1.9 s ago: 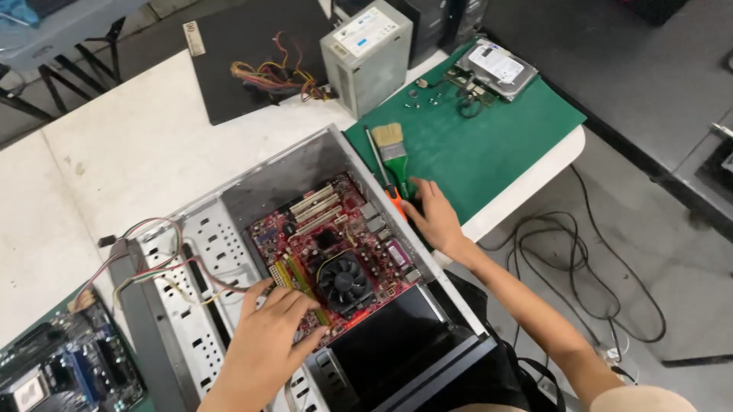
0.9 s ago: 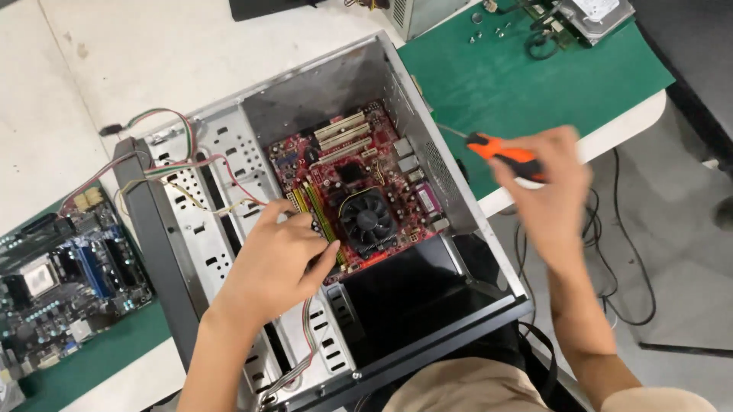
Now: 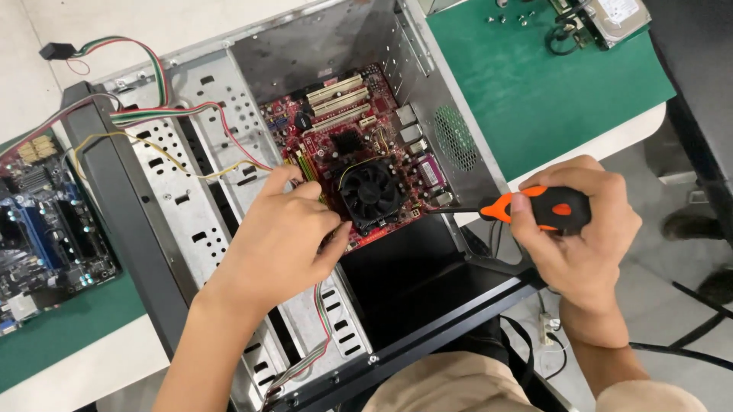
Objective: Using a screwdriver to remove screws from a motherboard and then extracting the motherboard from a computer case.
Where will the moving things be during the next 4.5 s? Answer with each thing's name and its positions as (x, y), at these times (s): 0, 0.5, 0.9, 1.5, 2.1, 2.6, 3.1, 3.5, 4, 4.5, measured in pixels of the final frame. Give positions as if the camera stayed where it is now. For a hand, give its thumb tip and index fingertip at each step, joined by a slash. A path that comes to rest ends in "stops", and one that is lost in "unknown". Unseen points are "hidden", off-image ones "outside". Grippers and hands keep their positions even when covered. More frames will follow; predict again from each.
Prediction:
orange and black screwdriver: (515, 209) (517, 207) (515, 207) (513, 210) (513, 214) (515, 213) (510, 211) (499, 203) (507, 208) (506, 191)
left hand: (348, 227)/(315, 255) (346, 225)/(318, 252) (347, 225)/(318, 251) (346, 224)/(318, 250) (346, 225)/(314, 255) (344, 223)/(312, 254) (345, 223)/(313, 254) (345, 227)/(312, 255) (350, 243)/(317, 259) (345, 235)/(316, 256)
right hand: (515, 193)/(552, 185) (528, 182)/(565, 183) (530, 182)/(566, 181) (528, 186)/(566, 188) (536, 191)/(575, 196) (537, 187)/(575, 193) (528, 189)/(568, 191) (546, 200)/(552, 193) (546, 190)/(506, 205) (590, 194)/(521, 187)

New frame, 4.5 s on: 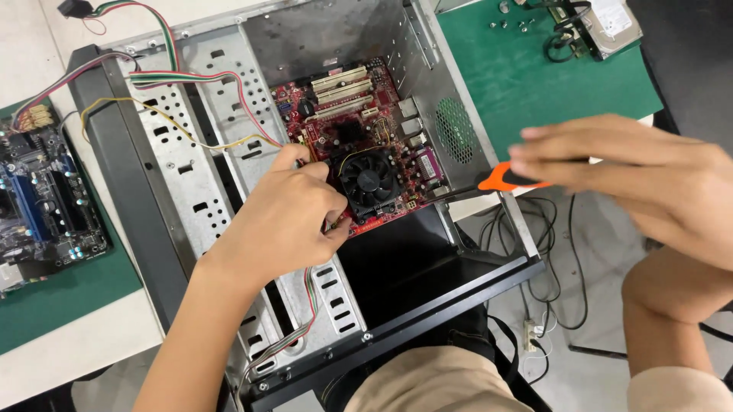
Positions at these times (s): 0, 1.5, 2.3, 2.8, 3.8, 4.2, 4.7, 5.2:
orange and black screwdriver: (506, 179) (487, 198) (506, 177) (490, 182) (501, 175) (501, 179) (495, 189) (497, 183)
left hand: (344, 220)/(315, 239) (499, 234)/(498, 181) (450, 141)/(462, 130) (501, 218)/(500, 174) (450, 186)/(454, 154) (485, 202)/(478, 178) (464, 201)/(454, 198) (439, 193)/(435, 181)
right hand: (586, 183)/(521, 173) (492, 235)/(509, 160) (582, 177)/(545, 199) (523, 207)/(499, 182) (563, 192)/(507, 193) (512, 198)/(512, 142) (518, 226)/(527, 144) (534, 184)/(514, 167)

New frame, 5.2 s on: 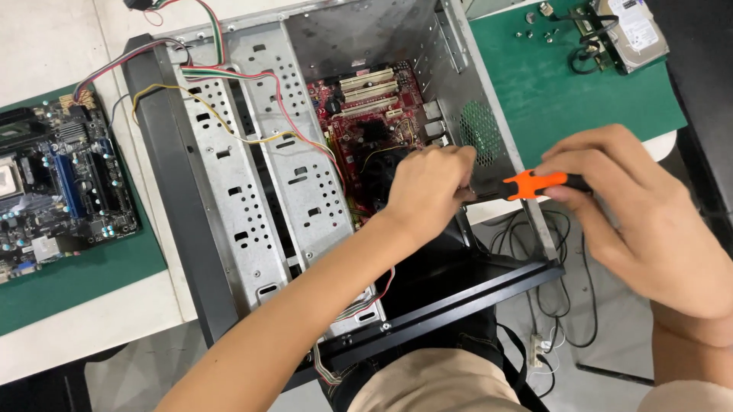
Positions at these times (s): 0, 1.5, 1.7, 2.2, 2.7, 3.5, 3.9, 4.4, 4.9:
orange and black screwdriver: (527, 184) (680, 162) (605, 160) (594, 142) (598, 143) (630, 178) (582, 263) (448, 218) (451, 240)
left hand: (462, 195)/(459, 183) (548, 127)/(546, 128) (559, 72)/(567, 60) (529, 49)/(532, 53) (535, 49)/(549, 54) (386, 261)/(371, 273) (365, 245)/(360, 259) (364, 244)/(357, 263) (365, 246)/(360, 265)
right hand: (564, 186)/(546, 169) (681, 200)/(673, 184) (615, 193)/(588, 169) (579, 173)/(569, 142) (582, 173)/(573, 143) (684, 223)/(672, 197) (615, 249)/(595, 227) (453, 232)/(463, 195) (463, 269)/(463, 227)

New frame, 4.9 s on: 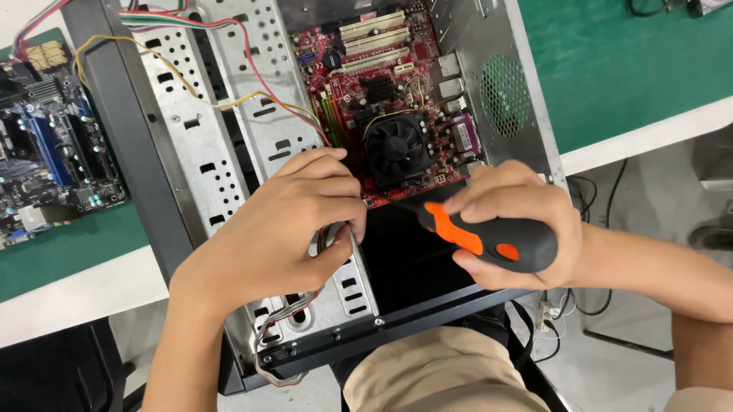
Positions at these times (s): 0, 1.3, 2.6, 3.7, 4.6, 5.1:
orange and black screwdriver: (452, 225) (434, 222) (431, 227) (417, 219) (413, 202) (401, 217)
left hand: (350, 231)/(343, 252) (354, 231)/(347, 250) (356, 233)/(347, 250) (356, 231)/(360, 240) (396, 240)/(391, 202) (400, 215)/(381, 211)
right hand: (465, 259)/(468, 212) (443, 252)/(450, 204) (434, 262)/(441, 213) (399, 243)/(403, 228) (390, 265)/(395, 203) (417, 250)/(395, 210)

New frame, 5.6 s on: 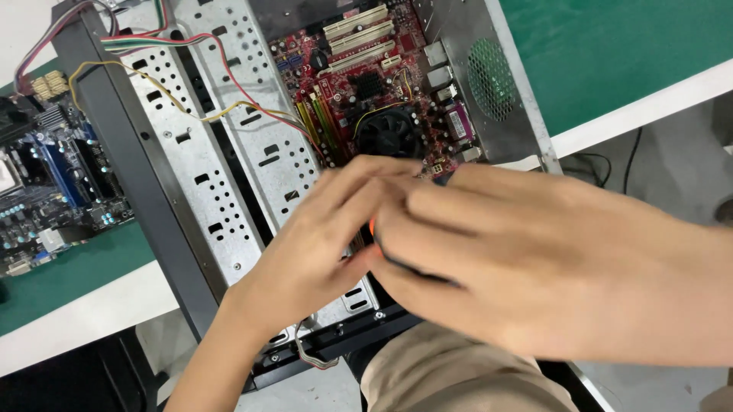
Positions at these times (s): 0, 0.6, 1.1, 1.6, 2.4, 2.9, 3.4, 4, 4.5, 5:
orange and black screwdriver: (376, 229) (384, 220) (386, 224) (408, 216) (403, 209) (398, 216) (392, 224) (405, 209) (404, 207) (393, 209)
left hand: (399, 226)/(413, 192) (387, 238)/(403, 211) (385, 228)/(393, 203) (389, 222)/(399, 209) (382, 219)/(398, 201) (386, 225)/(391, 199) (388, 236)/(395, 199) (403, 227)/(393, 196) (397, 224)/(405, 188) (414, 222)/(374, 205)
right hand: (421, 265)/(409, 251) (402, 288)/(402, 238) (419, 264)/(394, 259) (433, 238)/(397, 217) (439, 253)/(437, 264) (423, 274)/(420, 280) (405, 280)/(400, 276) (428, 269)/(422, 264) (426, 282)/(442, 272) (429, 228)/(419, 218)

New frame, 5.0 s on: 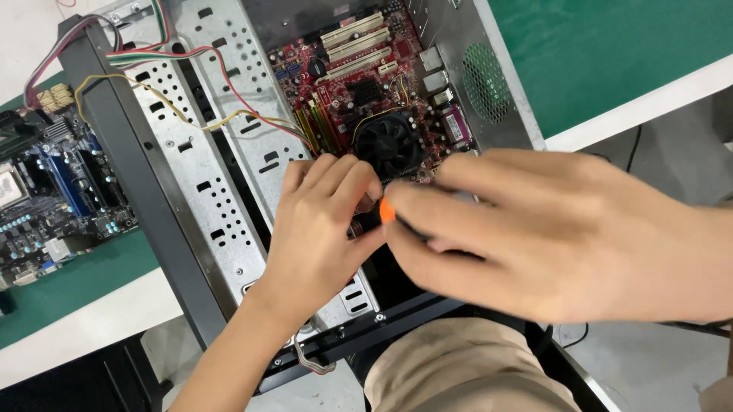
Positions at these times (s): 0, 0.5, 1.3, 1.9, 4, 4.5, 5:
orange and black screwdriver: (388, 211) (385, 217) (390, 215) (399, 221) outside (659, 115) (675, 90)
small silver screw: hidden hidden hidden hidden (523, 161) outside outside
left hand: (410, 223)/(372, 207) (397, 218)/(395, 203) (403, 226)/(398, 198) (407, 229)/(409, 204) (516, 161)/(519, 162) outside outside
right hand: (422, 228)/(412, 218) (430, 281)/(423, 263) (446, 250)/(423, 245) (453, 250)/(420, 238) outside (608, 154)/(610, 137) (616, 110)/(623, 100)

